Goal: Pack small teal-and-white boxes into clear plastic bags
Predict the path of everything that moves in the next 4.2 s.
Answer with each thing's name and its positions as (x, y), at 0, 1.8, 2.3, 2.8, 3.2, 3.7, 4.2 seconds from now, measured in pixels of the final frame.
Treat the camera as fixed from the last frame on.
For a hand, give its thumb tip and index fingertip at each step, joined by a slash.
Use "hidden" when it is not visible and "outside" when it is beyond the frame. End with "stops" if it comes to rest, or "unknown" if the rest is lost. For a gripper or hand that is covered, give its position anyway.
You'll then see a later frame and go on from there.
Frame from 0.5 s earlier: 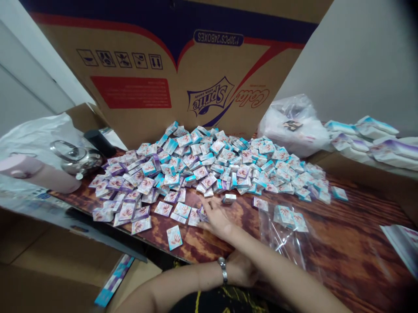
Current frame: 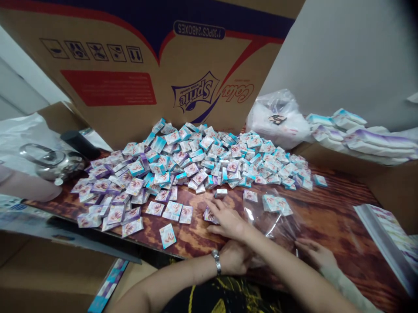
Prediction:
stack of small purple-and-white boxes: (211, 216) (216, 223) (216, 223) (218, 227) (221, 221) (225, 219) (228, 218)
right hand: (211, 227)/(204, 200) (215, 238)/(220, 215) (217, 235)/(220, 214) (220, 236)/(221, 215) (226, 233)/(229, 212) (229, 229)/(234, 210) (230, 227)/(238, 211)

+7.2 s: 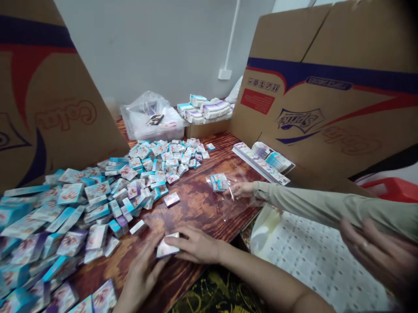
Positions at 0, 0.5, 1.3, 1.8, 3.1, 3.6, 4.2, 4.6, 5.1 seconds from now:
clear plastic bag: (229, 193) (229, 193) (231, 196) (225, 195) (217, 205) stops
stack of small purple-and-white boxes: (168, 246) (267, 161) (232, 205) (220, 200) (207, 200) stops
stack of small teal, purple and white boxes: hidden hidden hidden hidden hidden hidden (133, 208) (141, 246) (161, 232)
left hand: (166, 258)/(162, 236) (225, 205)/(225, 212) (205, 211)/(202, 216) (213, 210)/(214, 217) (220, 221)/(219, 232) (142, 233)/(136, 220) (129, 254)/(129, 242) (130, 256)/(130, 247) (142, 236)/(139, 225)
right hand: (176, 259)/(165, 242) (265, 172)/(268, 155) (234, 212)/(229, 197) (223, 210)/(218, 196) (214, 211)/(209, 200) (238, 221)/(232, 211) (134, 212)/(128, 205) (145, 237)/(135, 232) (157, 240)/(153, 225)

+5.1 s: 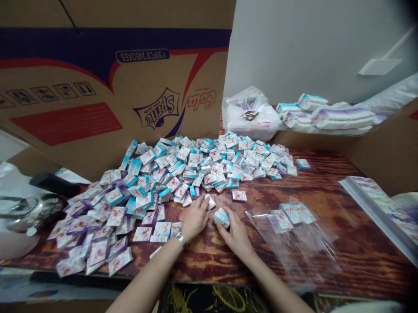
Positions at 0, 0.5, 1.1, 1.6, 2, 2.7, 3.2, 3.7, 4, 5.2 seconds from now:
clear plastic bag: (295, 238) (295, 238) (295, 238) (295, 238) (297, 236) (289, 237) (289, 235) (290, 237) (286, 237) (286, 237)
stack of small teal, purple and white boxes: (221, 217) (218, 218) (224, 226) (334, 285) (284, 251) (270, 231) (265, 222) (262, 211) stops
left hand: (211, 210)/(210, 199) (212, 232)/(213, 209) (220, 241)/(222, 215) (276, 265)/(281, 243) (277, 261)/(275, 245) (285, 271)/(265, 233) (263, 253)/(260, 230) (259, 256)/(257, 231) (187, 245)/(186, 232) (181, 266)/(175, 246)
right hand: (221, 223)/(221, 207) (220, 222)/(220, 207) (225, 239)/(224, 216) (345, 293)/(342, 278) (295, 253)/(288, 244) (288, 246)/(288, 238) (270, 247)/(258, 237) (275, 251)/(259, 239) (248, 263)/(237, 252) (196, 235)/(182, 228)

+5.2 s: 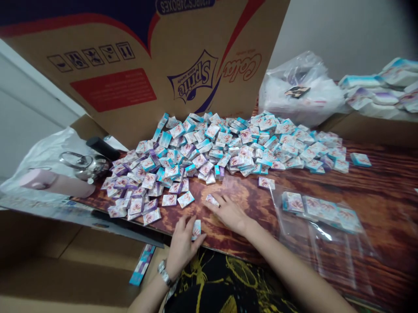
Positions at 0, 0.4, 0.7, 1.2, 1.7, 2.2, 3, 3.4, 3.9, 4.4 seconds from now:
stack of small purple, teal and white boxes: (196, 230) (221, 217) (220, 220) (221, 223) (224, 226) (227, 228) (241, 231) (314, 272) (319, 250) (297, 222)
left hand: (202, 233)/(197, 216) (219, 228)/(217, 211) (217, 227)/(217, 211) (214, 231)/(217, 219) (210, 225)/(213, 218) (224, 232)/(226, 214) (236, 238)/(234, 210) (310, 276)/(303, 239) (296, 240)/(301, 226) (289, 231)/(291, 225)
right hand: (218, 212)/(204, 203) (227, 213)/(222, 200) (226, 216)/(221, 203) (227, 218)/(222, 204) (223, 238)/(215, 221) (228, 239)/(228, 214) (243, 252)/(240, 227) (321, 291)/(309, 269) (316, 263)/(324, 243) (295, 233)/(296, 211)

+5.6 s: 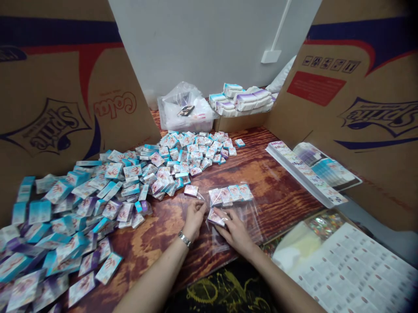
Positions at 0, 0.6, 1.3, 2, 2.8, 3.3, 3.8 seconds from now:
clear plastic bag: (234, 216) (231, 215) (234, 215) (231, 215) (228, 216) (224, 213) (222, 210)
stack of small purple, teal and white boxes: (217, 217) (212, 211) (211, 213) (203, 210) (200, 206) (196, 201) (199, 200)
left hand: (208, 202)/(204, 204) (208, 231)/(204, 217) (209, 237)/(208, 224) (207, 237)/(204, 223) (204, 233)/(200, 224) (201, 233)/(198, 223) (237, 260)/(236, 240)
right hand: (219, 226)/(214, 209) (214, 220)/(210, 204) (210, 220)/(214, 204) (217, 221)/(205, 208) (208, 224)/(200, 219) (205, 220)/(198, 216) (226, 222)/(217, 217)

